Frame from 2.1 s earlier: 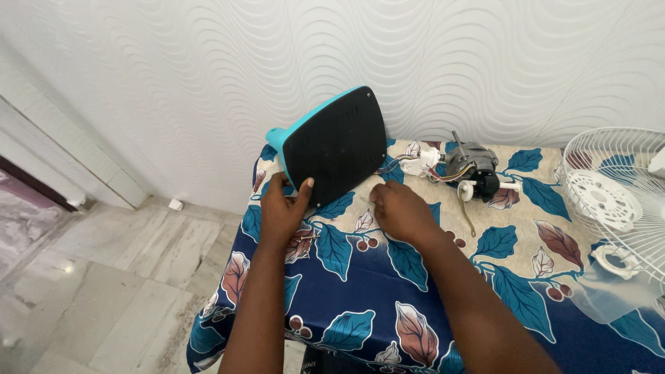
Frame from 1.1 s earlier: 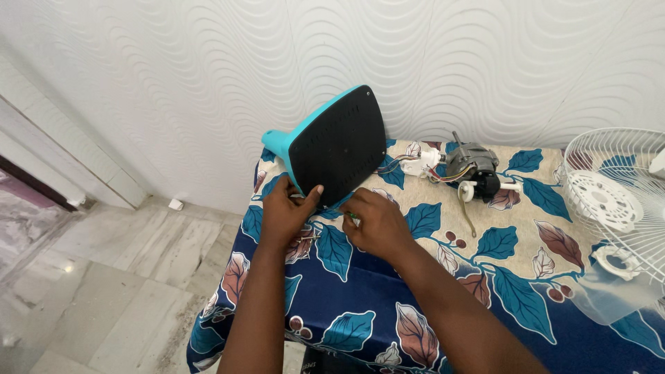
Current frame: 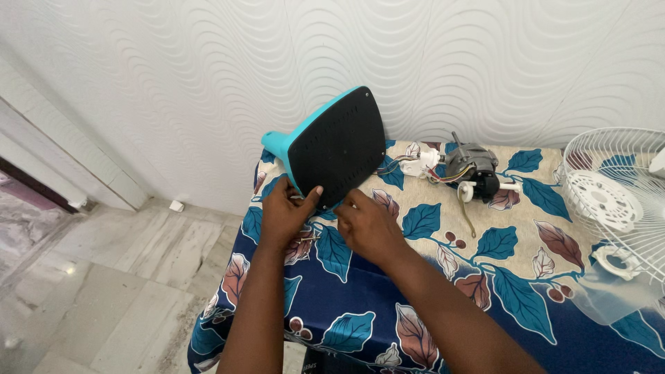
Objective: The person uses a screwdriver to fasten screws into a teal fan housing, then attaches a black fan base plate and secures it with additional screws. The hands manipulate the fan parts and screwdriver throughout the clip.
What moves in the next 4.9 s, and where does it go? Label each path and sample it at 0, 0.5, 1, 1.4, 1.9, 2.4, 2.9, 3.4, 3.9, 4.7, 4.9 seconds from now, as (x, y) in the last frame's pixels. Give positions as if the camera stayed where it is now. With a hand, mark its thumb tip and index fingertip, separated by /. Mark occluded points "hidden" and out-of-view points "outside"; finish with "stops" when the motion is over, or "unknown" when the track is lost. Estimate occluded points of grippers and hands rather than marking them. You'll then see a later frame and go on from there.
right hand: (341, 220)/(334, 212) (346, 218)/(341, 207) (337, 219)/(343, 209) (334, 215)/(342, 213) (342, 220)/(345, 207) (344, 224)/(350, 199) (337, 209)/(351, 218) (338, 214)/(350, 215) (346, 219)/(346, 207) (337, 218)/(346, 215) (338, 211)/(349, 219)

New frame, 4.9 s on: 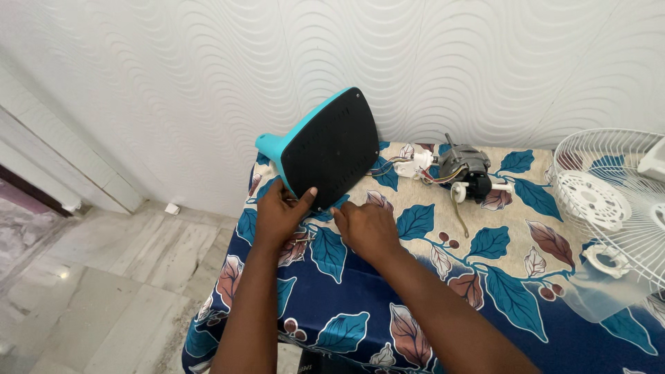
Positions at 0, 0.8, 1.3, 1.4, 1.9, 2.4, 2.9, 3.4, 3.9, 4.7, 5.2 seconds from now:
teal fan base with black bottom plate: (325, 149) (324, 148) (322, 148) (324, 149) (324, 148) (333, 154) (339, 156) (340, 156) (341, 155) (342, 158) (329, 154)
green-handled screwdriver: (330, 212) (360, 227) (360, 227) (360, 227) (360, 227) (360, 227) (360, 227) (360, 227) (360, 227) (360, 227) (355, 225)
small silver screw: hidden hidden hidden hidden (338, 208) (335, 193) (338, 185) (341, 183) (343, 184) (344, 187) (315, 170)
left hand: (316, 189)/(300, 186) (318, 193)/(301, 188) (317, 190)/(283, 169) (316, 189)/(276, 164) (315, 182)/(290, 170) (321, 179)/(302, 161) (340, 194)/(314, 173) (343, 193)/(317, 173) (344, 198)/(318, 172) (343, 199)/(319, 174) (329, 185)/(302, 167)
right hand: (333, 211)/(344, 219) (307, 265)/(298, 253) (307, 261)/(308, 254) (309, 252)/(310, 244) (336, 210)/(338, 203) (337, 198)/(340, 191) (342, 192)/(343, 183) (343, 190)/(345, 182) (341, 188)/(346, 185) (356, 182)/(351, 190) (358, 233)/(359, 222)

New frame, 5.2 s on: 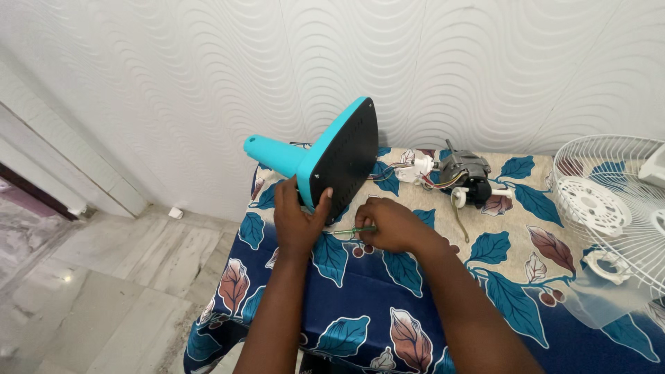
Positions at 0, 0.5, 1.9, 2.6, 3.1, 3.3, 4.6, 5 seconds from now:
green-handled screwdriver: (354, 230) (358, 197) (356, 176) (355, 174) (363, 171) (359, 170) (362, 174) (360, 178)
small silver screw: (316, 176) (301, 164) (320, 172) (320, 172) (318, 172) (318, 172) (328, 176) (327, 175)
right hand: (358, 238)/(359, 227) (356, 205)/(362, 199) (358, 190)/(361, 179) (361, 191)/(360, 179) (357, 190)/(357, 180) (359, 190)/(355, 181) (353, 189)/(363, 192) (354, 195)/(360, 185)

